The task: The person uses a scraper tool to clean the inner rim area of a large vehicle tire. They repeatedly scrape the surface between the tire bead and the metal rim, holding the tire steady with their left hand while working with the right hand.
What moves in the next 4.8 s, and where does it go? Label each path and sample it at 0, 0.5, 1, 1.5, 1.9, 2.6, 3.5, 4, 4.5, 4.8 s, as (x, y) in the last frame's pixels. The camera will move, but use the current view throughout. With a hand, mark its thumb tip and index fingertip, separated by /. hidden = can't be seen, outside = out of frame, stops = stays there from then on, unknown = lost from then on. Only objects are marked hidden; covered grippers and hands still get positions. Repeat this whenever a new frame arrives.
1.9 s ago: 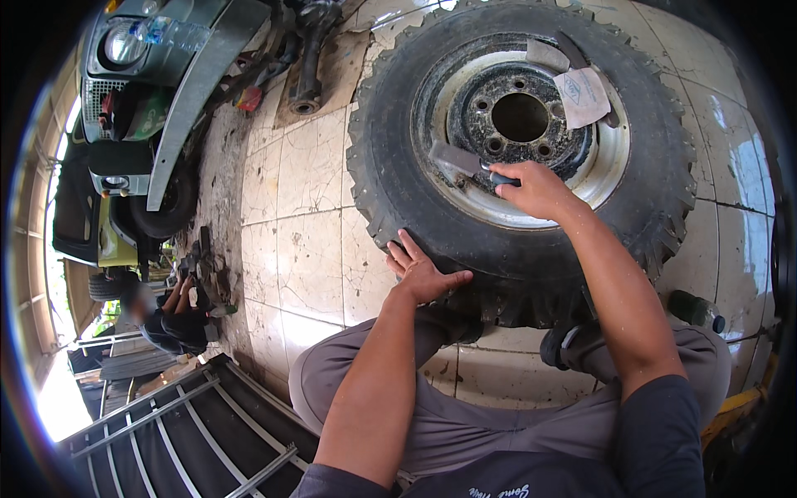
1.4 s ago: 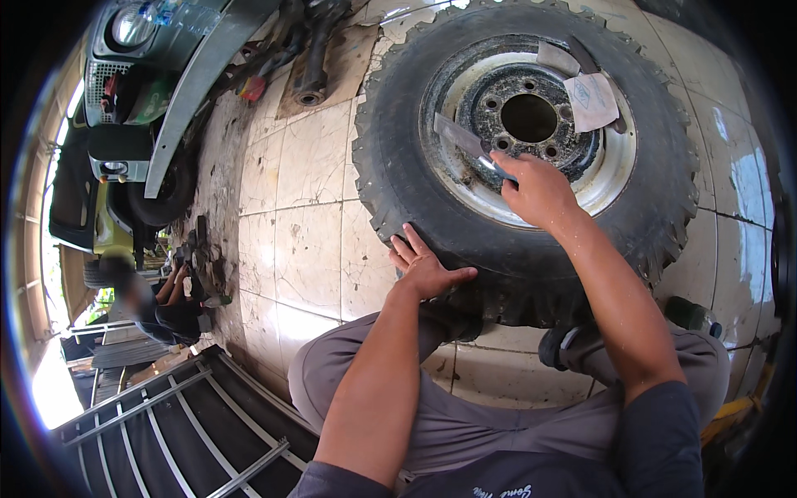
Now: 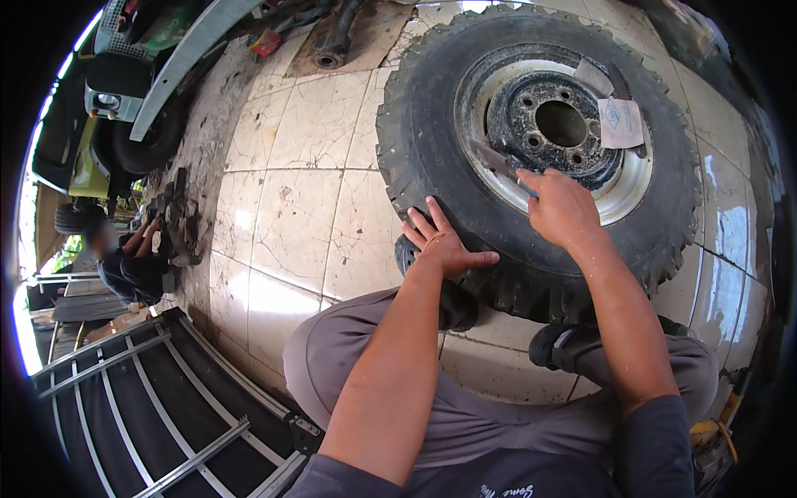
right hand: (539, 198)/(526, 172) (533, 197)/(522, 171) (533, 191)/(521, 161) (539, 199)/(524, 170) (532, 196)/(521, 170) (536, 200)/(522, 174) (534, 207)/(524, 179) (528, 186)/(521, 176) stops

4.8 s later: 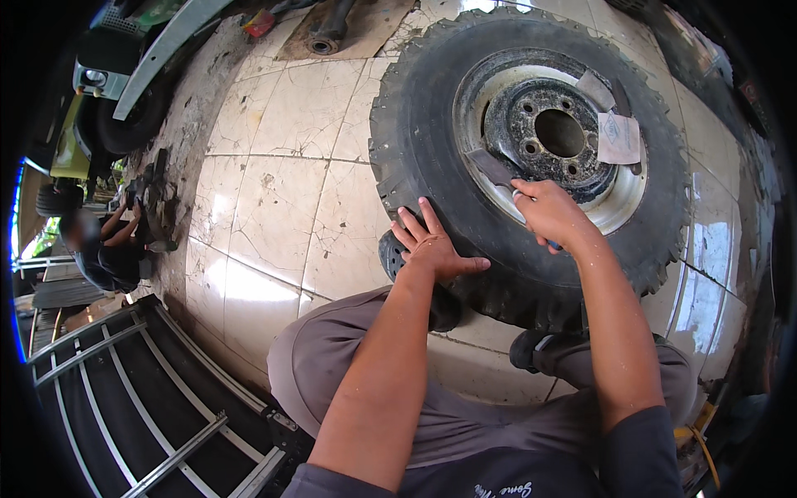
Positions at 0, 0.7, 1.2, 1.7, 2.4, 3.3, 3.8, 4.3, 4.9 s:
metal scraper with blue handle: (512, 189) (522, 206) (528, 201) (518, 190) (515, 201) (515, 202) (523, 211) (518, 203) (517, 210)
right hand: (521, 199)/(515, 184) (532, 211)/(526, 197) (544, 203)/(535, 191) (530, 206)/(524, 185) (533, 239)/(525, 203) (534, 238)/(524, 203) (544, 239)/(533, 206) (540, 241)/(528, 209) (541, 243)/(529, 211)

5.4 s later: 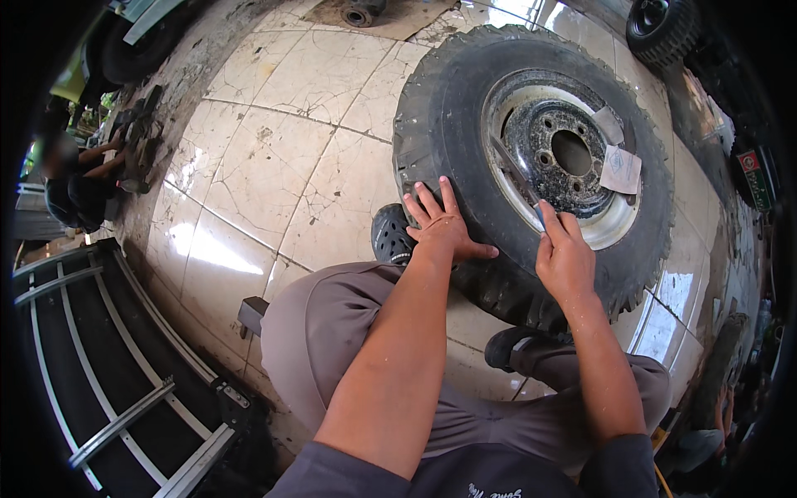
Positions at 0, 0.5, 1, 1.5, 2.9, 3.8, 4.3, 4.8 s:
metal scraper with blue handle: (534, 200) (561, 196) (538, 197) (535, 201) (543, 184) (531, 190) (531, 192) (529, 196)
right hand: (548, 242)/(543, 207) (564, 214)/(561, 205) (543, 217)/(541, 212) (549, 225)/(550, 214) (551, 211)/(548, 195) (545, 213)/(543, 203) (542, 214)/(541, 208) (542, 215)/(540, 212)

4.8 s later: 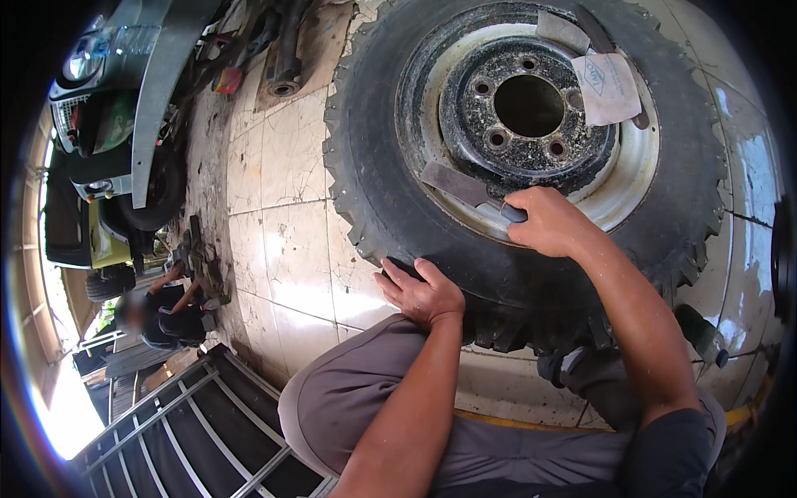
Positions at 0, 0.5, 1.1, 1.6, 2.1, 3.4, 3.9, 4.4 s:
metal scraper with blue handle: (493, 203) (490, 203) (490, 195) (489, 195) (487, 196) (482, 194) (478, 207) (455, 180)
right hand: (517, 220)/(518, 211) (513, 221)/(509, 211) (510, 219)/(507, 206) (512, 218)/(501, 193) (512, 222)/(499, 191) (510, 223)/(486, 190) (495, 231)/(483, 202) (459, 194)/(463, 170)

